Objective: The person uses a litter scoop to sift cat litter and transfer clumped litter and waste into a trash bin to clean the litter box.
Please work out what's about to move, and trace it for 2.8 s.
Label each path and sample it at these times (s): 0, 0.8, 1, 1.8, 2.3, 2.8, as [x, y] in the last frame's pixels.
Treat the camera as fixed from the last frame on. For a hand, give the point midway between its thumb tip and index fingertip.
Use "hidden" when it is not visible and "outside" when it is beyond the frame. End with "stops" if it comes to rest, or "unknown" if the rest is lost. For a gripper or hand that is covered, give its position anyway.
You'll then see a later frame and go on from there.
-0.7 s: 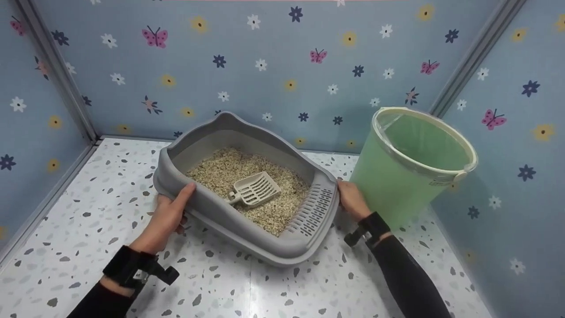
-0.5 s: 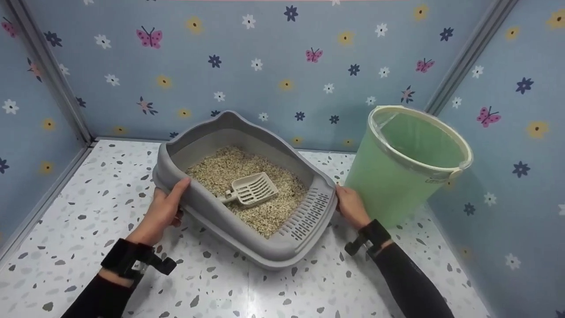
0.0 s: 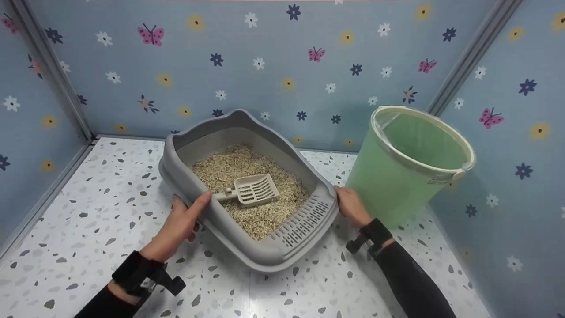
left hand: [190, 186] [181, 178] [186, 183] [187, 181] [189, 182] [189, 177]
right hand: [327, 189] [318, 196] [312, 185] [309, 197] [307, 191] [306, 199]

